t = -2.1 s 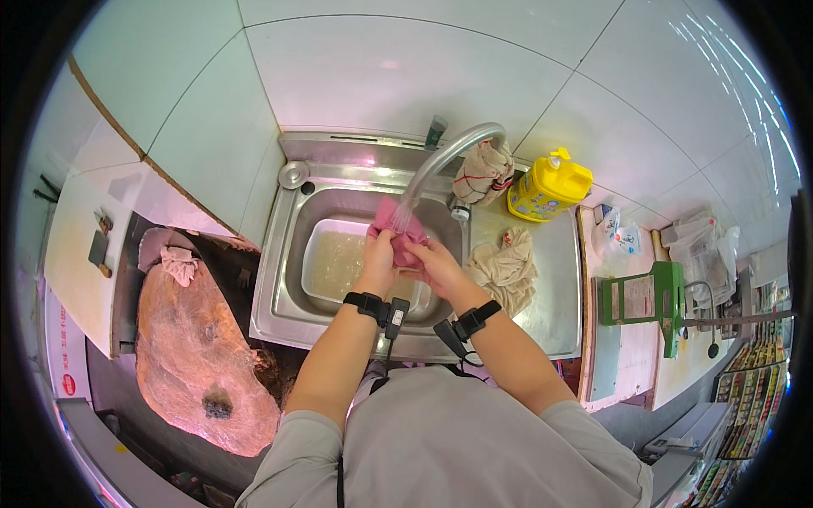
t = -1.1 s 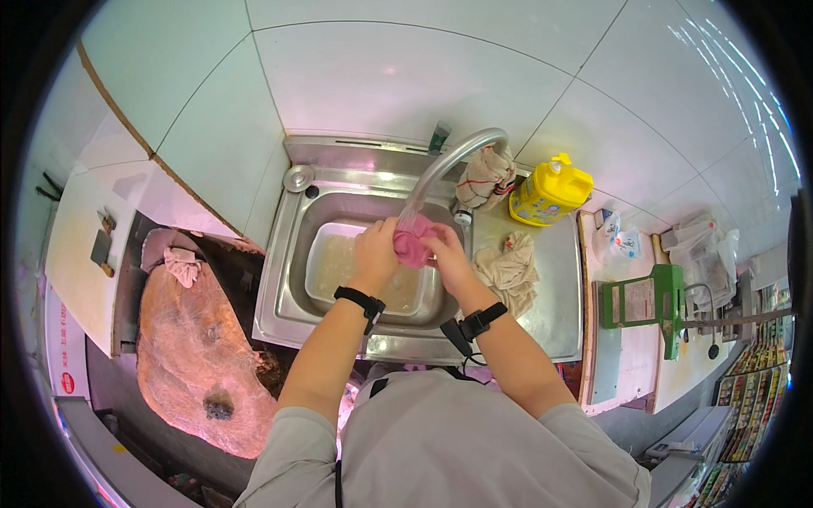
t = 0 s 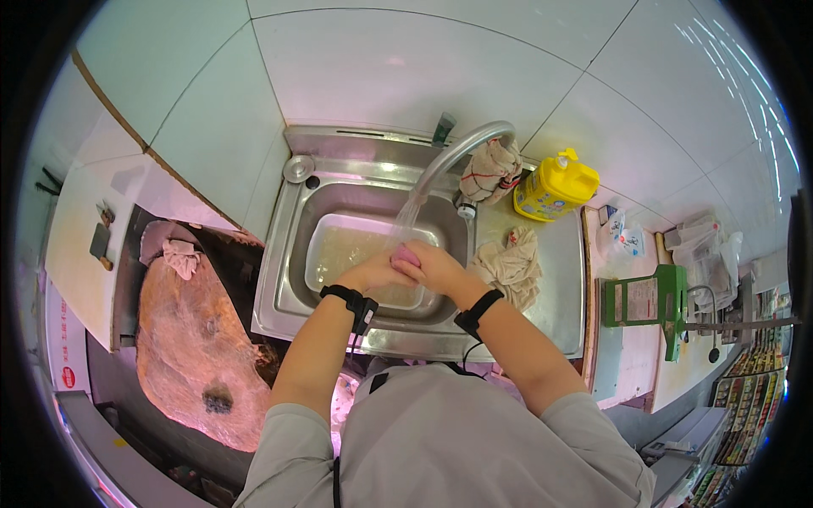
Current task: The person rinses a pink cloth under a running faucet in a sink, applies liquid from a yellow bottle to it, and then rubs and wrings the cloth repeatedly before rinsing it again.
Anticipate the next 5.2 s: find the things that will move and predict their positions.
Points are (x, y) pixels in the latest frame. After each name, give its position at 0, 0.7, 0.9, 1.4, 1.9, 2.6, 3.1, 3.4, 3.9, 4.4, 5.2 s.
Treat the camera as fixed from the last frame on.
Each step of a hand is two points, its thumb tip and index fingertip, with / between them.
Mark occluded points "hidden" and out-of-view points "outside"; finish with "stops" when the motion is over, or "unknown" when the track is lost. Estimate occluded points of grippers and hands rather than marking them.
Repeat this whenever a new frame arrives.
pink cloth: (405, 257) (410, 221) (414, 230) (418, 257) (421, 281) (301, 306) (277, 364) (281, 367) (381, 307) (530, 198) (523, 159)
left hand: (414, 281)/(419, 264) (398, 231)/(395, 190) (405, 231)/(415, 193) (417, 264)/(412, 253) (421, 299)/(424, 287) (318, 318)/(309, 312) (298, 373)/(287, 368) (301, 376)/(289, 369) (393, 325)/(381, 287) (534, 191)/(539, 200) (517, 149)/(525, 157)
right hand: (399, 267)/(402, 255) (420, 202)/(402, 218) (418, 195)/(400, 213) (417, 240)/(421, 248) (423, 253)/(431, 256) (455, 202)/(445, 220) (465, 205)/(467, 217) (473, 207)/(458, 214) (502, 217)/(506, 210) (562, 144)/(561, 154) (554, 149)/(550, 150)

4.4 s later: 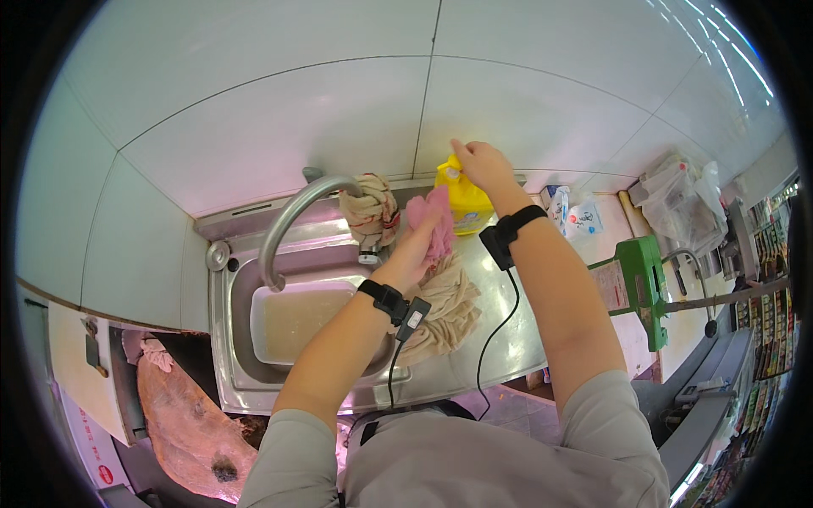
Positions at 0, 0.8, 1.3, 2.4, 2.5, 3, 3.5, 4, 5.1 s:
pink cloth: (432, 222) (417, 178) (394, 294) (304, 348) (332, 323) (347, 318) (363, 313) (353, 315) (297, 354)
left hand: (434, 212)/(444, 220) (401, 172)/(424, 173) (360, 281)/(404, 276) (300, 321)/(311, 296) (296, 317)/(319, 304) (288, 367)/(296, 356) (322, 347)/(330, 333) (338, 357)/(343, 337) (306, 331)/(294, 296)
right hand: (456, 146)/(464, 155) (452, 153)/(452, 154) (422, 264)/(416, 273) (293, 308)/(290, 308) (295, 304)/(290, 305) (370, 269)/(349, 250) (362, 290)/(336, 273) (384, 266)/(353, 263) (308, 360)/(289, 324)

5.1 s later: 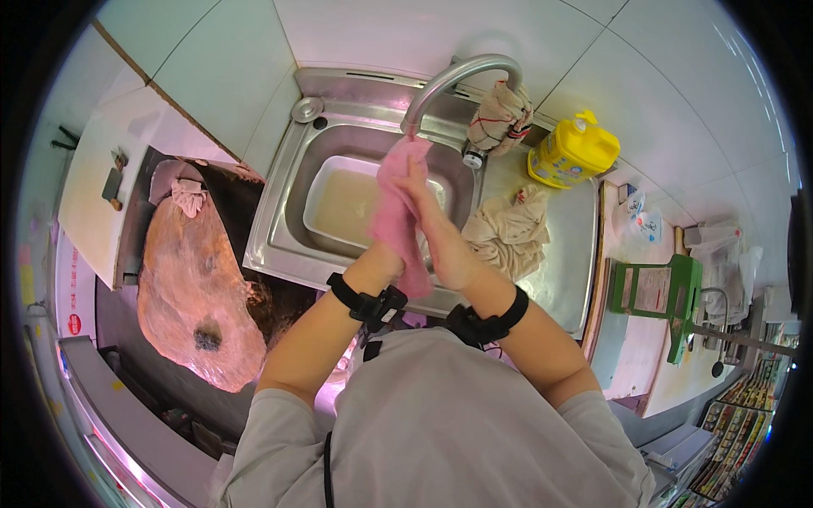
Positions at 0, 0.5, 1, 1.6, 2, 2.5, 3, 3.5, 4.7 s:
pink cloth: (398, 207) (390, 220) (375, 201) (379, 219) (376, 196) (407, 193) (377, 208) (369, 220) (374, 207)
left hand: (417, 188)/(411, 154) (385, 181)/(412, 156) (363, 177)/(386, 160) (420, 227)/(395, 150) (399, 224)/(390, 157) (405, 255)/(402, 194) (421, 219)/(435, 178) (339, 201)/(384, 180) (362, 192)/(396, 178)
right hand: (426, 208)/(409, 170) (410, 218)/(406, 174) (407, 241)/(402, 214) (391, 243)/(390, 160) (369, 224)/(397, 137) (466, 172)/(455, 157) (393, 254)/(370, 206) (382, 235)/(373, 190) (399, 237)/(384, 209)

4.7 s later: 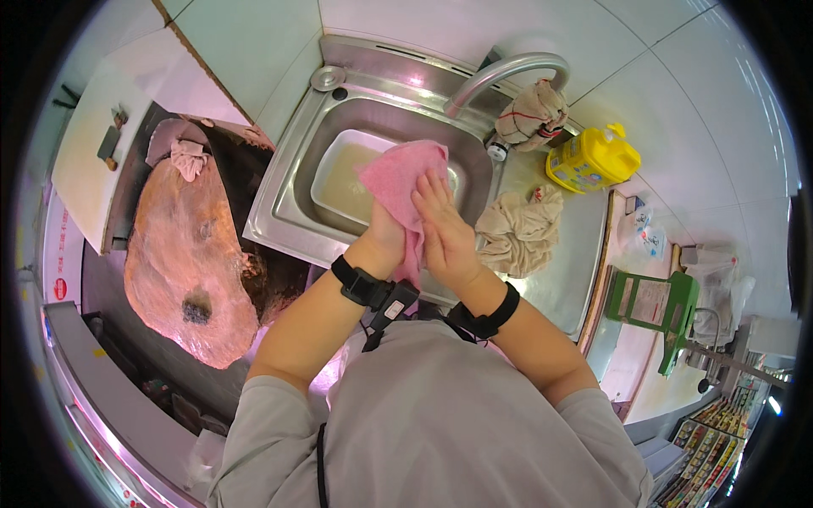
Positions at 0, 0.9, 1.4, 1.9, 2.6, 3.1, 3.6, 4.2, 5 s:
pink cloth: (401, 188) (406, 186) (411, 171) (424, 199) (447, 196) (420, 188) (453, 197) (422, 194) (437, 198)
left hand: (390, 170)/(424, 160) (374, 183)/(424, 160) (392, 174)/(435, 153) (416, 180)/(448, 163) (441, 178)/(475, 169) (424, 184)/(441, 154) (418, 180)/(492, 169) (427, 192)/(442, 167) (424, 189)/(444, 186)
right hand: (427, 223)/(414, 191) (423, 223)/(420, 207) (439, 189)/(435, 188) (447, 172)/(445, 172) (471, 174)/(468, 166) (444, 238)/(440, 230) (486, 171)/(478, 160) (434, 240)/(443, 237) (451, 222)/(449, 194)

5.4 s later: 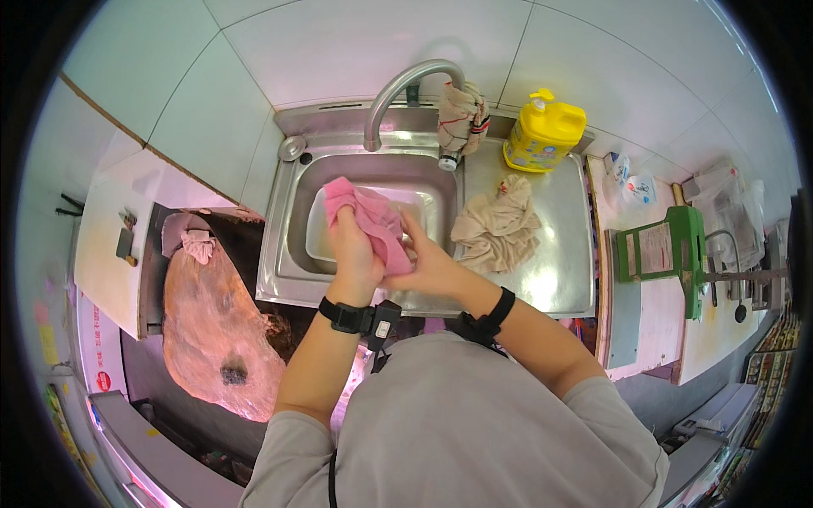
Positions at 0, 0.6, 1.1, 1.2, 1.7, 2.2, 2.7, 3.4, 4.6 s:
pink cloth: (371, 221) (416, 240) (413, 218) (410, 219) (399, 225) (397, 225) (405, 217) (385, 233) (376, 217)
left hand: (346, 202)/(359, 192) (410, 257)/(413, 238) (400, 260)/(421, 222) (398, 252)/(420, 217) (399, 237)/(398, 227) (410, 251)/(411, 238) (411, 236)/(406, 214) (361, 221)/(367, 213) (341, 193)/(369, 189)
right hand: (389, 272)/(393, 223) (413, 226)/(400, 224) (415, 210)/(405, 211) (410, 215)/(399, 219) (400, 215)/(398, 223) (393, 229)/(397, 225) (408, 212)/(410, 206) (409, 235)/(410, 226) (408, 217)/(401, 211)

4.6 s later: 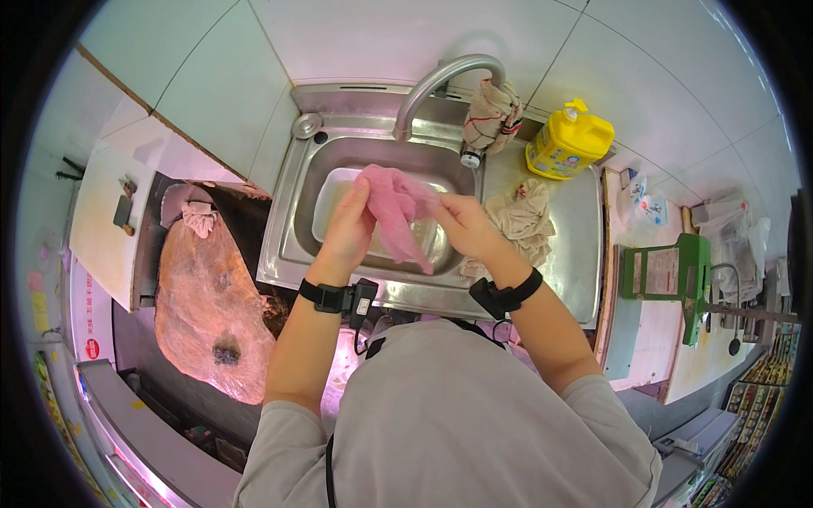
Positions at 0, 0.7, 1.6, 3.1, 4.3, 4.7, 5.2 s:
pink cloth: (398, 210) (390, 214) (415, 215) (403, 238) (405, 223) (417, 235) (408, 237)
left hand: (364, 181)/(394, 180) (349, 182)/(374, 175) (401, 217)/(399, 203) (363, 197)/(364, 194) (384, 199)/(387, 191) (390, 199)/(416, 214) (381, 207)/(411, 211)
right hand: (430, 213)/(422, 206) (421, 219)/(420, 188) (423, 201)/(420, 205) (431, 253)/(442, 203) (411, 221)/(410, 212) (411, 203)/(411, 208) (409, 208)/(404, 209)

